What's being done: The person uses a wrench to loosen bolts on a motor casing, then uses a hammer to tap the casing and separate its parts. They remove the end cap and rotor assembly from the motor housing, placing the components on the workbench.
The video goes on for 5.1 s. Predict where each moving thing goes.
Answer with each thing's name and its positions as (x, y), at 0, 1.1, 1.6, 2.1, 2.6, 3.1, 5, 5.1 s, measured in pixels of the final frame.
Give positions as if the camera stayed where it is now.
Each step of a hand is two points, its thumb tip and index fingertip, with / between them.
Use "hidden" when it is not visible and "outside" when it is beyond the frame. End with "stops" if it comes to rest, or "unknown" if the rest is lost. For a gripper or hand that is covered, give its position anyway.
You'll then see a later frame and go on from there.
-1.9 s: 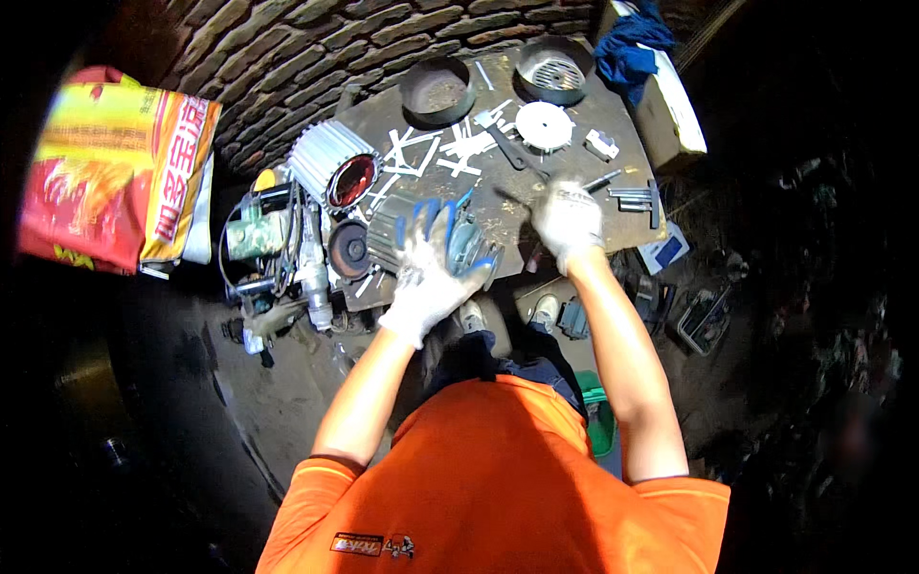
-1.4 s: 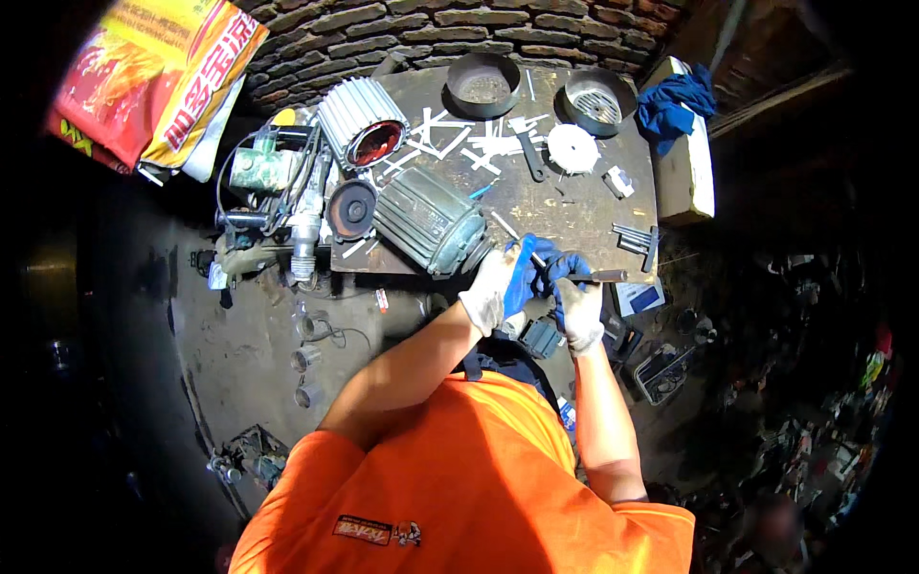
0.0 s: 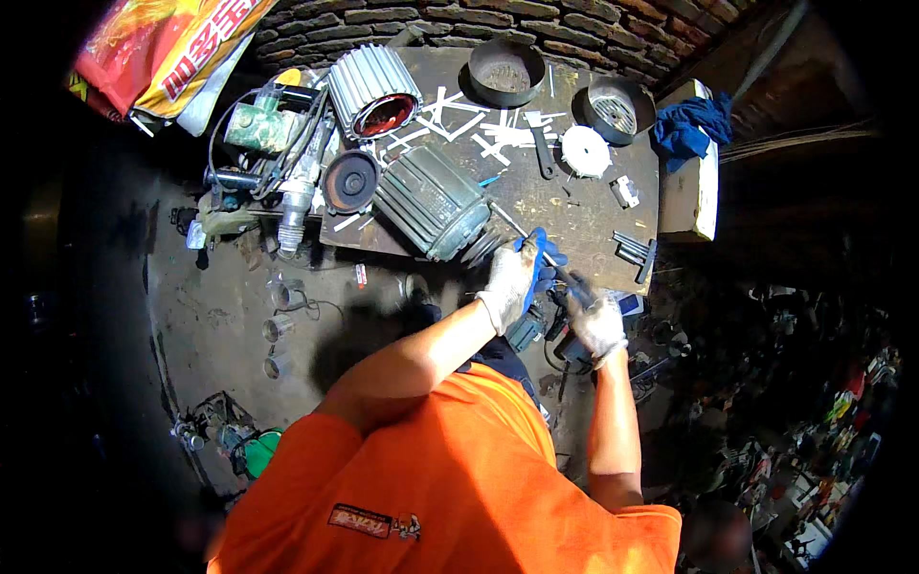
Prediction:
left hand: (542, 230)/(553, 246) (541, 242)/(545, 248) (539, 268)/(556, 249) stops
right hand: (568, 296)/(576, 277) (562, 283)/(562, 277) (607, 314)/(581, 268) (644, 300)/(572, 286) (561, 277)/(563, 268) (576, 261)/(561, 271) (579, 279)/(597, 257) (565, 276)/(568, 261)

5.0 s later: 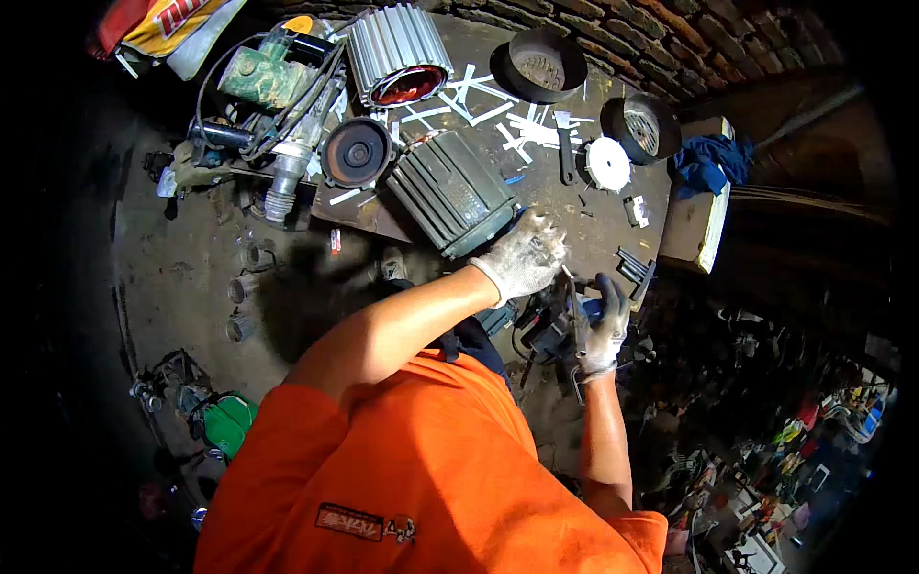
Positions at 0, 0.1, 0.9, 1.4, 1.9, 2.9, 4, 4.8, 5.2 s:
Y-shaped metal socket wrench: (572, 280) (569, 277) (570, 277) (570, 275) (526, 325) (509, 335) (517, 324) stops
left hand: (546, 268)/(557, 247) (546, 270)/(553, 251) (551, 268)/(555, 253) (550, 261)/(554, 248) (490, 338)/(499, 319) (502, 301)/(519, 317) (501, 275)/(512, 302) (498, 270)/(512, 292) (496, 266)/(507, 288)
right hand: (582, 293)/(604, 275) (569, 288)/(574, 273) (577, 299)/(599, 280) (561, 282)/(572, 256) (528, 339)/(530, 318) (531, 352)/(489, 351) (510, 347)/(537, 312) (531, 339)/(518, 338) (533, 332)/(515, 344)

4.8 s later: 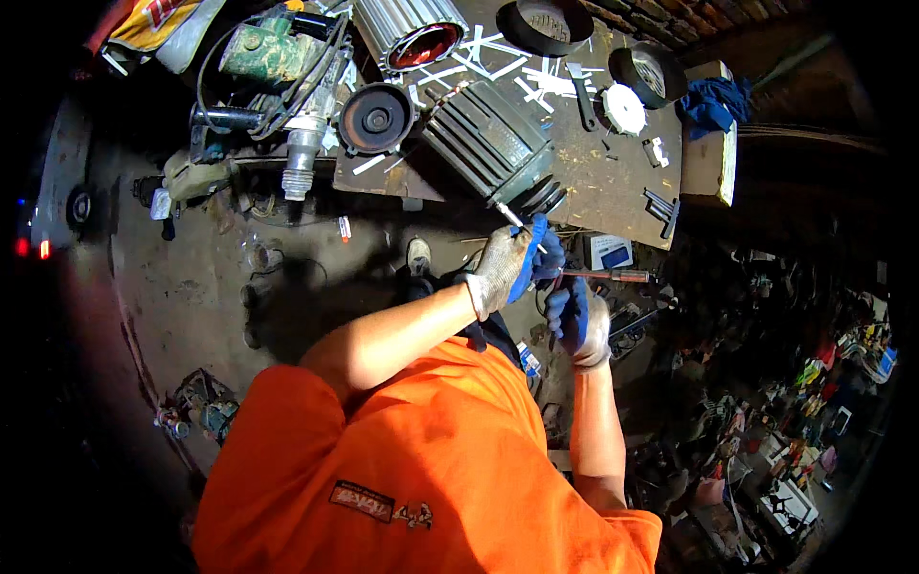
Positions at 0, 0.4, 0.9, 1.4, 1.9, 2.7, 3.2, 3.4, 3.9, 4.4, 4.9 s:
right hand: (573, 286)/(559, 286) (575, 278)/(559, 292) (570, 284)/(574, 272) (565, 284)/(561, 281) (575, 264)/(555, 292) (542, 305)/(588, 276) (576, 267)/(553, 280) (569, 296)/(600, 270) (570, 297)/(591, 277) (570, 282)/(572, 275) (583, 259)/(556, 270)

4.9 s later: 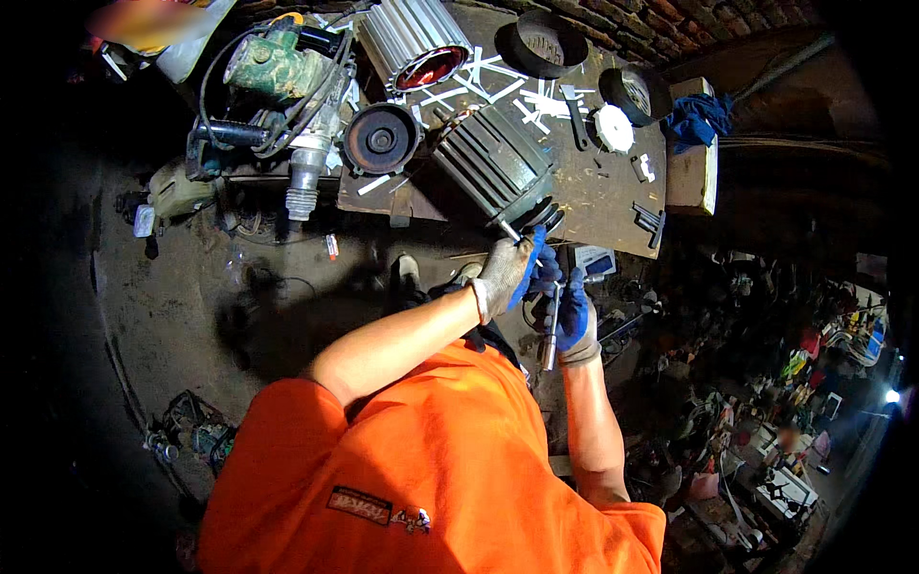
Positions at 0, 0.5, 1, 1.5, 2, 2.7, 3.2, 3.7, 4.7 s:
green finned electric motor with pulley: (494, 165) (494, 165) (494, 165) (488, 169) (473, 173) (518, 133) (539, 133) (538, 125) (544, 119)
Y-shaped metal socket wrench: (557, 284) (553, 285) (549, 289) (546, 263) (532, 252) (575, 213) (569, 254) (573, 242) (587, 243)
left hand: (544, 229)/(551, 249) (539, 224)/(545, 252) (520, 253)/(524, 261) (448, 153)/(419, 129) (405, 151)/(404, 140) (523, 82)/(511, 64) (548, 71)/(534, 59) (551, 65)/(529, 62) (578, 216)/(590, 226)
right hand: (579, 272)/(555, 283) (548, 306)/(564, 279) (559, 285)/(546, 286) (526, 247)/(541, 211) (506, 238)/(529, 199) (568, 188)/(556, 184) (567, 251)/(568, 240) (569, 238)/(572, 228) (606, 235)/(574, 252)

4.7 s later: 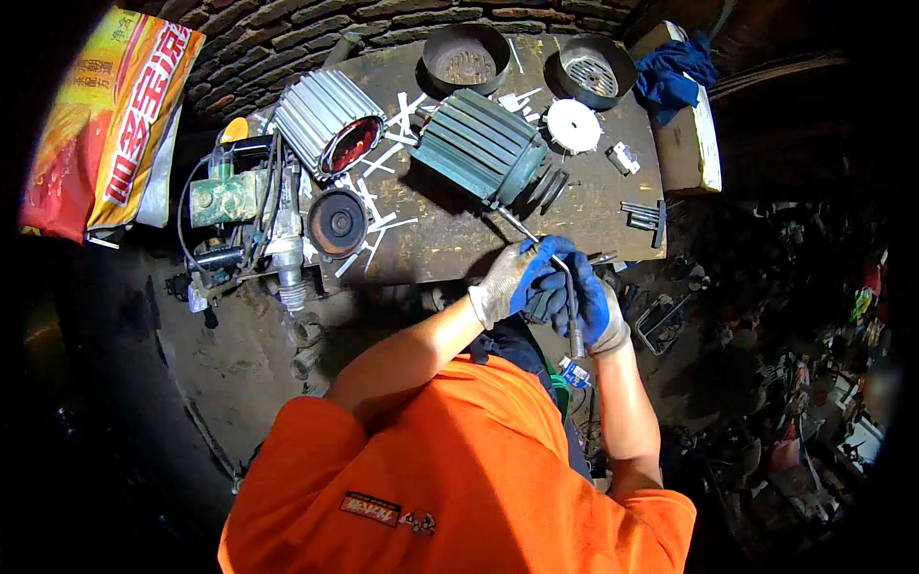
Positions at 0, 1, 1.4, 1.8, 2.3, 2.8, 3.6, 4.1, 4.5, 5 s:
left hand: (548, 243)/(568, 248) (553, 233)/(561, 238) (546, 231)/(556, 240) (540, 227)/(549, 236) (537, 223)/(544, 232) (540, 216)/(543, 230) stops
right hand: (586, 256)/(552, 284) (592, 294)/(593, 268) (590, 286)/(587, 262) (578, 300)/(572, 270) (570, 314)/(549, 296) (580, 282)/(587, 244) (592, 246)/(565, 270) (580, 259)/(563, 264) (575, 276)/(580, 258) (575, 272)/(574, 258)

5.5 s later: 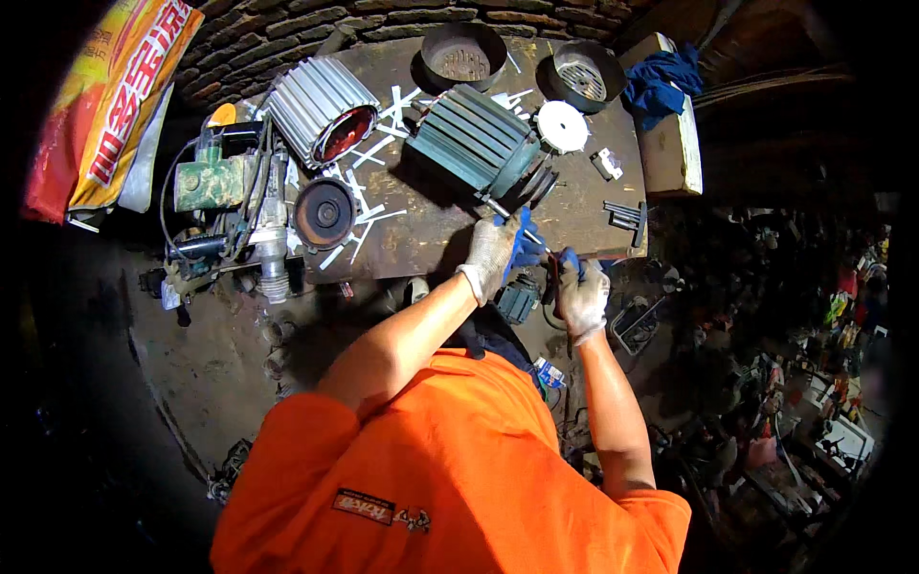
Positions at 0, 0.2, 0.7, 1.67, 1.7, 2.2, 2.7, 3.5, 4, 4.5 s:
green finned electric motor with pulley: (475, 145) (475, 145) (475, 145) (476, 159) (474, 162) (461, 186) (474, 159) (472, 155) (473, 160) (477, 164)
Y-shaped metal socket wrench: (557, 257) (555, 263) (557, 255) (555, 263) (552, 264) (532, 271) (537, 282) (531, 267) stops
left hand: (528, 207)/(531, 225) (527, 210)/(530, 227) (527, 206)/(531, 223) (497, 146)/(492, 107) (494, 151)/(488, 111) (477, 193)/(464, 142) (487, 132)/(478, 101) (483, 130)/(481, 102) (479, 135)/(477, 103) (483, 142)/(476, 108)
right hand: (562, 257)/(558, 262) (569, 254)/(557, 271) (568, 250)/(551, 265) (547, 267)/(550, 249) (543, 270)/(547, 252) (522, 263)/(512, 272) (520, 276)/(521, 263) (517, 264)/(513, 236) (510, 263)/(507, 237) (505, 261)/(506, 247)

